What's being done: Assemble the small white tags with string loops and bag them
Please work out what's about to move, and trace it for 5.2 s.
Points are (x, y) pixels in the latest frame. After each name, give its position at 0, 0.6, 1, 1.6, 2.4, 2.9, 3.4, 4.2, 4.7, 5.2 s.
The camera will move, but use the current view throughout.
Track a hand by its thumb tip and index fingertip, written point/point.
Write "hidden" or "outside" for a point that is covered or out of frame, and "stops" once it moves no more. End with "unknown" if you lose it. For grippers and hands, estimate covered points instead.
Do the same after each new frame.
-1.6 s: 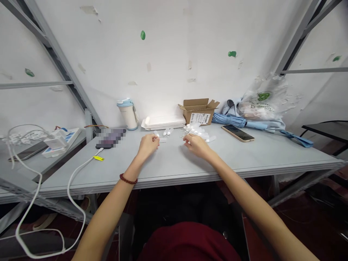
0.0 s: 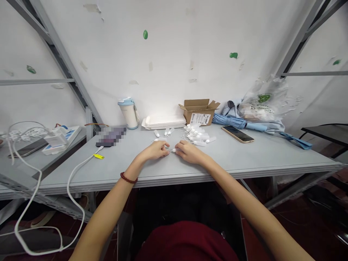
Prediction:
small white tag with string loop: (173, 150) (174, 143) (175, 141) (175, 141) (175, 142) (174, 143) stops
left hand: (170, 153)/(171, 150) (169, 149)/(167, 144) (170, 143)/(169, 142) (168, 141)/(169, 142) (172, 142)/(169, 143) (173, 144)/(169, 145) (173, 143)/(169, 145) (174, 147)/(170, 149) (172, 140)/(171, 144) (174, 145)/(170, 149)
right hand: (177, 152)/(175, 150) (177, 144)/(173, 144) (178, 140)/(179, 147) (178, 140)/(182, 147) (178, 140)/(183, 149) (177, 141)/(182, 150) (177, 142)/(182, 151) (175, 144)/(181, 152) (177, 140)/(182, 150) (176, 143)/(181, 151)

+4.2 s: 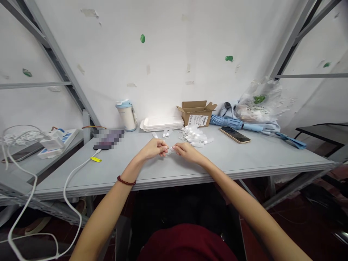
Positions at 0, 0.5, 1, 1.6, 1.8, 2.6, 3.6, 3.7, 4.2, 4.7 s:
small white tag with string loop: (172, 149) (173, 145) (172, 147) (172, 146) (172, 146) (173, 145) (158, 138) (160, 136) stops
left hand: (172, 149)/(168, 151) (170, 142)/(170, 146) (172, 147)/(168, 151) (170, 146)/(167, 149) (170, 146)/(167, 149) (168, 143)/(165, 146) (157, 133)/(158, 135) (159, 135)/(159, 136) stops
right hand: (173, 146)/(179, 154) (175, 142)/(180, 152) (175, 145)/(180, 153) (175, 143)/(181, 151) (175, 143)/(181, 151) (176, 143)/(181, 151) (182, 142)/(183, 145) (182, 142)/(183, 144) (196, 144)/(194, 142) (196, 145)/(195, 143)

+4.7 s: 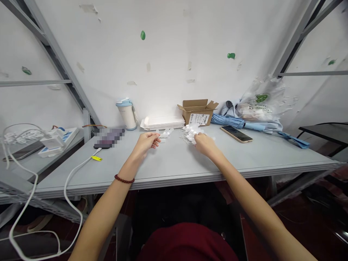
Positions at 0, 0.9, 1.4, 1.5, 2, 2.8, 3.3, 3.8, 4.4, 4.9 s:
small white tag with string loop: (194, 141) (174, 149) (178, 144) (177, 144) (176, 146) (175, 146) (175, 147) (175, 147) (175, 144) (171, 149)
left hand: (160, 135)/(160, 136) (173, 152)/(173, 151) (172, 150)/(169, 152) (172, 147)/(169, 150) (173, 146)/(169, 149) (173, 147)/(169, 149) (173, 147)/(169, 149) (173, 148)/(171, 150) (172, 142)/(170, 143) (169, 150)/(167, 153)
right hand: (197, 144)/(196, 142) (178, 146)/(179, 151) (182, 142)/(182, 146) (182, 141)/(181, 146) (179, 140)/(178, 146) (177, 142)/(177, 148) (175, 150)/(173, 143) stops

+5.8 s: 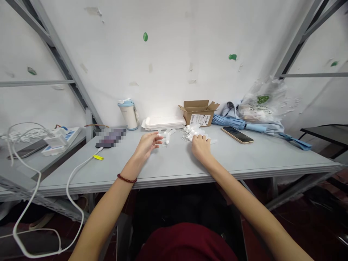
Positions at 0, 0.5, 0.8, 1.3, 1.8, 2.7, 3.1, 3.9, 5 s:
small white tag with string loop: hidden (186, 142) (180, 142) (179, 137) (177, 137) (177, 138) (177, 138) stops
left hand: (159, 135)/(159, 133) (160, 136)/(160, 133) (164, 138)/(164, 135) (173, 142)/(172, 145) (171, 139)/(171, 142) (172, 139)/(170, 143) stops
right hand: (197, 143)/(195, 141) (191, 145)/(190, 143) (184, 140)/(184, 139) (184, 133)/(183, 137) (183, 134)/(182, 138) (182, 135)/(181, 138) (182, 135)/(181, 140) (179, 139)/(179, 145) (179, 139)/(176, 141)

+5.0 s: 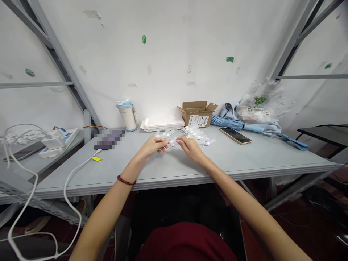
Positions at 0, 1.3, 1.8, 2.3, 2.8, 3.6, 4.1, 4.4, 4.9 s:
small white tag with string loop: hidden hidden (192, 142) (184, 146) (177, 148) (175, 148) stops
left hand: (170, 142)/(168, 146) (163, 139)/(163, 141) (165, 140)/(165, 143) (166, 141)/(165, 144) (169, 144)/(169, 146) (172, 144)/(169, 150) stops
right hand: (177, 140)/(175, 142) (196, 143)/(195, 140) (196, 143)/(191, 142) (190, 150)/(183, 146) (183, 150)/(177, 147) (177, 148)/(173, 147) stops

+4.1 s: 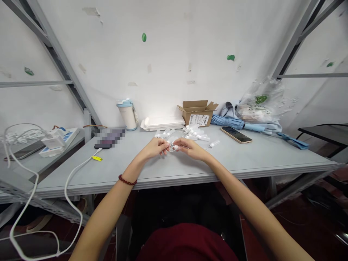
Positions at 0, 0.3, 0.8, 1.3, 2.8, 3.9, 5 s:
small white tag with string loop: (175, 147) (175, 147) (175, 148) (170, 149) (170, 143) (170, 143) (162, 138)
left hand: (174, 145)/(170, 150) (174, 145)/(170, 150) (174, 145)/(170, 150) (173, 145)/(170, 151) (168, 142)/(166, 146) (167, 139)/(165, 145) (161, 138)/(162, 141)
right hand: (177, 148)/(173, 146) (177, 148)/(173, 147) (178, 148)/(173, 147) (175, 150)/(169, 149) (176, 146)/(172, 148) (176, 145)/(172, 144) (217, 137)/(207, 134)

